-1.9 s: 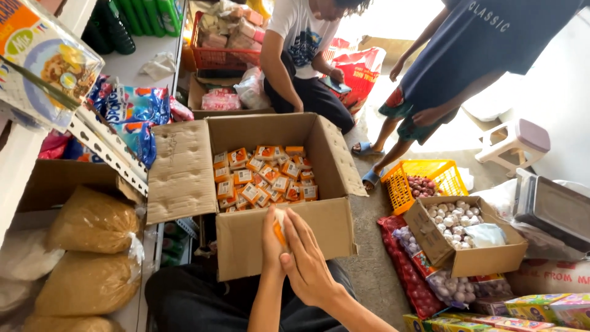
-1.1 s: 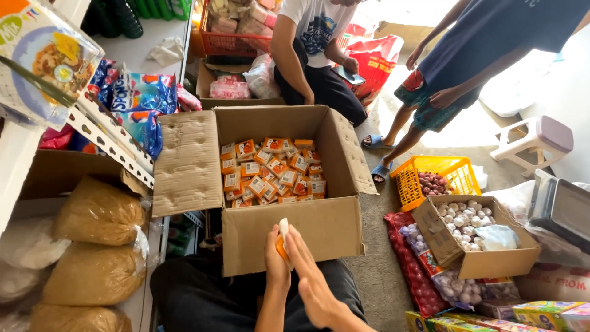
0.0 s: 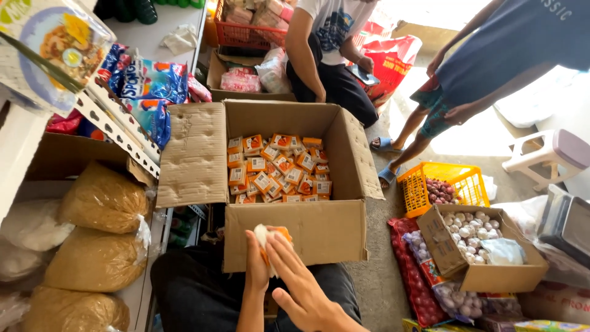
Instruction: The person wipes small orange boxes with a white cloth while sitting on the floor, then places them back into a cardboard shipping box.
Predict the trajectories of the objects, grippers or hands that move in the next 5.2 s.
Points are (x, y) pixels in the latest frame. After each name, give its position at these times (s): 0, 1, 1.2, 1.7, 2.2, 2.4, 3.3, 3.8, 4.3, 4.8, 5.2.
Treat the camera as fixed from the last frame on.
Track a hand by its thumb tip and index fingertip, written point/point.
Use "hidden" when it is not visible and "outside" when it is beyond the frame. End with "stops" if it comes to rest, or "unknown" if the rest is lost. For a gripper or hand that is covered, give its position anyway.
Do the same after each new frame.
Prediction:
white cloth: (263, 236) (274, 239) (269, 245) (298, 221) (271, 221) (271, 241) (290, 221) (272, 222) (271, 231) (264, 234) (275, 220)
small orange soap box: (277, 241) (277, 261) (275, 266) (273, 248) (268, 248) (254, 248) (278, 230) (266, 232) (269, 237) (273, 258) (266, 245)
left hand: (247, 234)/(281, 230) (251, 237)/(284, 235) (246, 239)/(288, 241) (236, 236)/(275, 227) (231, 237)/(263, 239) (211, 247)/(241, 246) (271, 227)/(265, 225) (256, 235)/(281, 220) (262, 243)/(281, 231) (260, 252)/(280, 244) (252, 244)/(273, 229)
right hand: (274, 283)/(267, 241) (284, 257)/(276, 243) (282, 262)/(274, 247) (307, 239)/(302, 225) (280, 247)/(277, 226) (277, 263)/(272, 248) (289, 238)/(288, 228) (280, 260)/(272, 229) (273, 293)/(271, 240) (291, 252)/(271, 236) (285, 255)/(274, 234)

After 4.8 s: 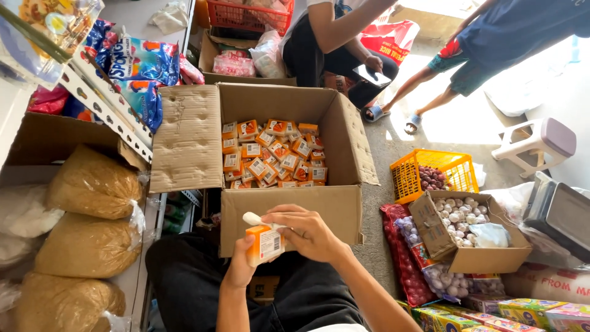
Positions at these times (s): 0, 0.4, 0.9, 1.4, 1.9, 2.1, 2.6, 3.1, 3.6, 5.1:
white cloth: (254, 219) (266, 206) (260, 229) (270, 214) (273, 215) (272, 221) (279, 272) (279, 277) (280, 277) hidden
small orange soap box: (265, 244) (257, 232) (262, 222) (264, 223) (262, 221) (264, 220) (259, 233) (242, 189) hidden hidden
left hand: (251, 238)/(271, 230) (243, 231)/(264, 215) (243, 227)/(260, 219) (256, 216)/(266, 212) (257, 218)/(267, 217) (258, 218)/(271, 217) (281, 239)/(249, 231) (250, 189)/(220, 185) (231, 190)/(239, 192) unknown
right hand: (283, 237)/(262, 221) (276, 240)/(265, 220) (264, 272)/(255, 236) (281, 233)/(276, 222) (277, 236)/(278, 228) (274, 242)/(277, 230) (280, 270)/(278, 263) (279, 276)/(277, 271) (280, 275)/(278, 270) unknown

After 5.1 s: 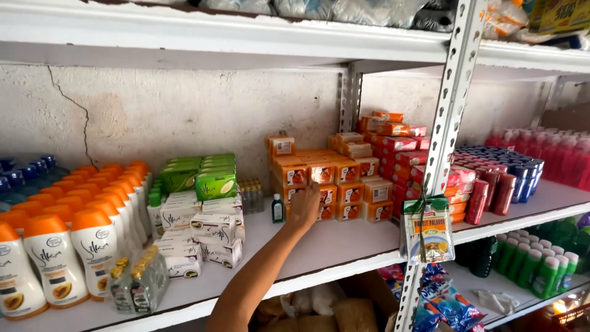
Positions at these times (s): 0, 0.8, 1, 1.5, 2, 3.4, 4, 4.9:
small orange soap box: hidden (332, 249) (337, 271) outside outside outside outside outside
left hand: (316, 201)/(312, 185) (343, 263)/(330, 246) (350, 282)/(329, 258) outside outside outside outside outside

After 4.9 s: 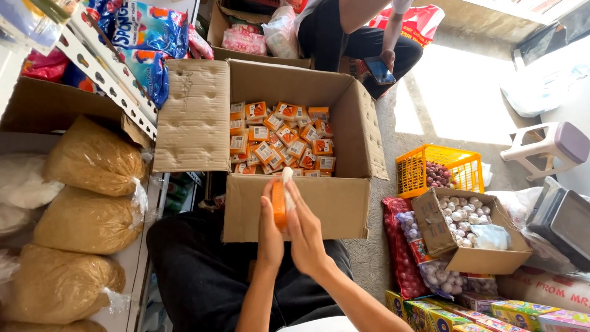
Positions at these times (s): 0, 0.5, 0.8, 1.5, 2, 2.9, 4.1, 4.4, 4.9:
white cloth: (288, 179) (259, 202) (268, 204) (289, 196) (286, 207) (310, 193) (278, 218) (286, 202) (286, 211)
small orange soap box: (279, 204) (286, 196) (296, 200) (285, 224) (283, 230) (301, 211) (294, 198) (276, 211) (292, 200)
left hand: (263, 201)/(276, 178) (250, 206)/(275, 179) (257, 205)/(280, 176) (260, 205)/(285, 183) (268, 204)/(287, 183) (317, 227)/(306, 195) (260, 200)/(290, 197) (253, 190)/(284, 198) (262, 198)/(289, 193)
right hand: (287, 216)/(286, 185) (278, 230)/(263, 215) (287, 226)/(274, 213) (299, 222)/(287, 209) (295, 228)/(287, 212) (317, 201)/(313, 188) (290, 240)/(273, 214) (287, 228)/(283, 217) (285, 236)/(285, 224)

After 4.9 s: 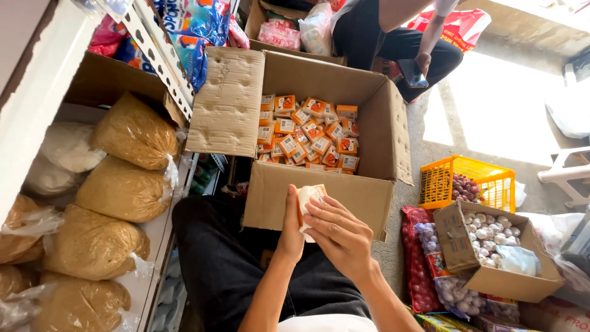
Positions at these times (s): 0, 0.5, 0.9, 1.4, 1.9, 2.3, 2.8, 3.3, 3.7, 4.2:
white cloth: (308, 205) (299, 194) (305, 173) (310, 210) (306, 184) (291, 191) (296, 198) (292, 208) stops
small orange soap box: (313, 196) (283, 207) (292, 204) (281, 207) (285, 211) (286, 225) (288, 241) (258, 219) (286, 144) (322, 168)
left hand: (285, 190)/(311, 189) (282, 196)/(303, 194) (278, 196)/(289, 224) (254, 204)/(276, 174) (273, 190)/(282, 205) (275, 190)/(296, 185) (280, 198)/(300, 206) (277, 160)/(280, 166) (310, 127)/(291, 104) (276, 147)/(272, 139)
right hand: (304, 230)/(306, 218) (290, 237)/(294, 196) (308, 205)/(308, 173) (306, 210)/(301, 190) (308, 211)/(306, 183) (300, 218)/(297, 191) (295, 218)/(298, 211) (292, 214)/(294, 213) (295, 208)/(296, 206) (292, 207)/(292, 205)

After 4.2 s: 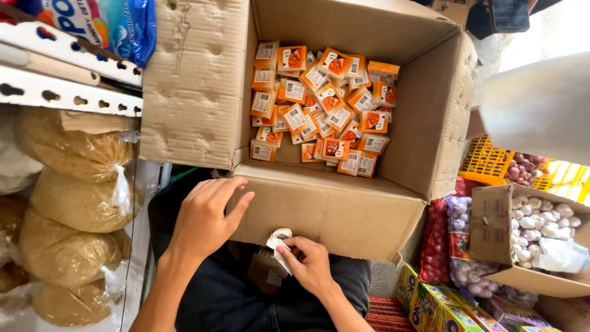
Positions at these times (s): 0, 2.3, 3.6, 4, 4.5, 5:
white cloth: (280, 244) (248, 289) outside outside outside outside
small orange soap box: hidden outside (259, 314) (253, 327) (256, 325) (250, 326)
left hand: (248, 196)/(243, 183) outside (232, 293)/(273, 273) (207, 312)/(259, 278) outside/(239, 285) outside/(239, 281)
right hand: (280, 250)/(281, 245) (285, 306)/(285, 306) outside outside outside outside

